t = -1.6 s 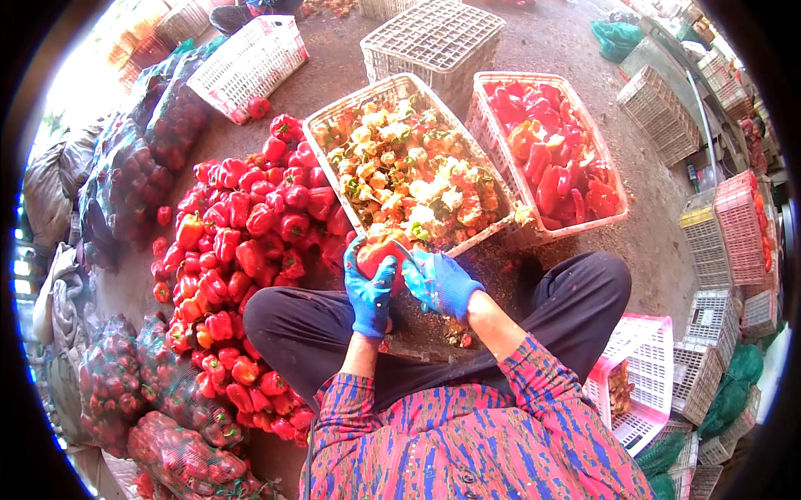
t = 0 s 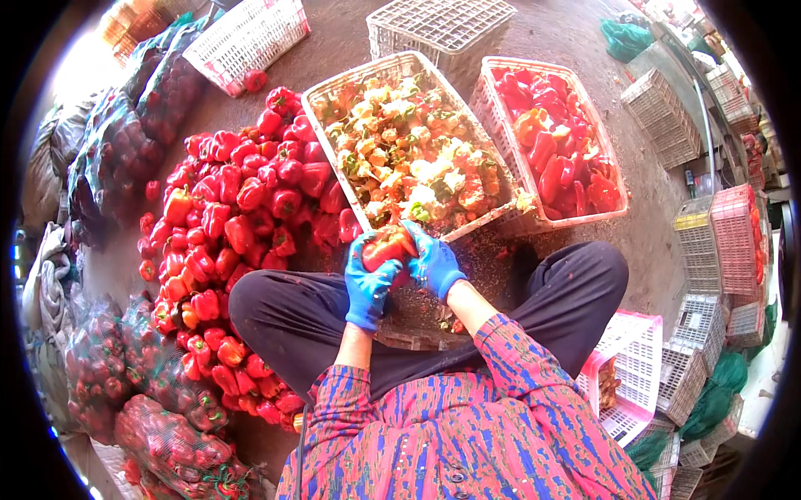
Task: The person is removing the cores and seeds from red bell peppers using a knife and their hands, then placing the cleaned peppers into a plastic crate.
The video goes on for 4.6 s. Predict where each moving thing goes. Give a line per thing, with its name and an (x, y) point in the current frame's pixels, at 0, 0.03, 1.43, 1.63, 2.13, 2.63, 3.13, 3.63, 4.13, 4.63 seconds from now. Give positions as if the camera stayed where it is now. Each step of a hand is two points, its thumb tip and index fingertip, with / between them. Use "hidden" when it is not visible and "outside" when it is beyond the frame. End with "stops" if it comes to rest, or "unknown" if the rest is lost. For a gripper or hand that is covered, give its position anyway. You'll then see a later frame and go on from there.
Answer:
red bell pepper: (388, 249) (388, 250) (381, 275) (375, 278) (454, 260) (499, 203) (501, 233) (528, 219) (526, 262) (505, 293)
small knife: hidden hidden hidden hidden (549, 252) (589, 162) (519, 214) (571, 173) (528, 237) (544, 230)
red bell pepper piece: hidden hidden hidden hidden (519, 265) (601, 144) stops
left hand: (393, 263)/(372, 235) (393, 264)/(373, 238) (370, 268)/(356, 257) (367, 270)/(353, 259) (419, 244)/(429, 230) (482, 195)/(482, 175) (510, 211)/(502, 193) (535, 192)/(525, 173) (529, 256)/(533, 235) (502, 284)/(515, 262)
right hand: (404, 259)/(402, 224) (406, 260)/(401, 226) (402, 245)/(400, 235) (403, 254)/(403, 243) (524, 265)/(522, 254) (567, 175)/(570, 152) (515, 229)/(523, 196) (560, 202)/(569, 163) (525, 266)/(526, 226) (524, 257)/(516, 231)

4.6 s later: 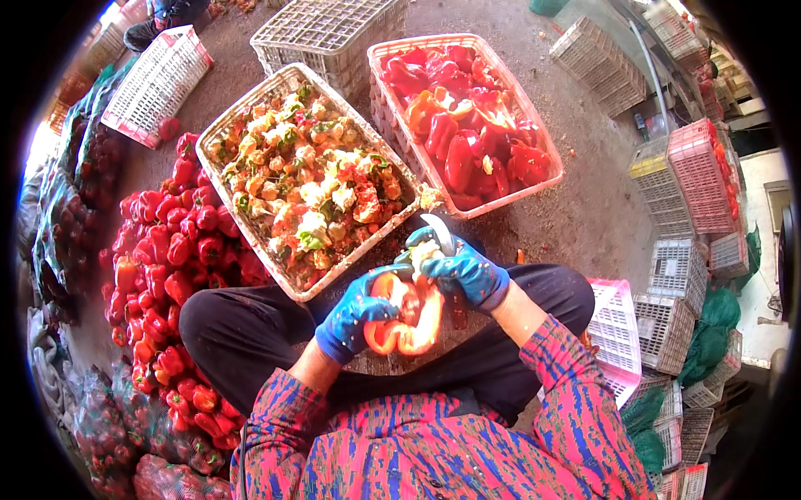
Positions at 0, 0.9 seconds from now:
red bell pepper: (405, 315) (366, 208)
small knife: (441, 234) (476, 192)
left hand: (393, 310)/(416, 275) (340, 211)/(342, 162)
right hand: (419, 272)/(410, 241) (453, 199)/(447, 177)

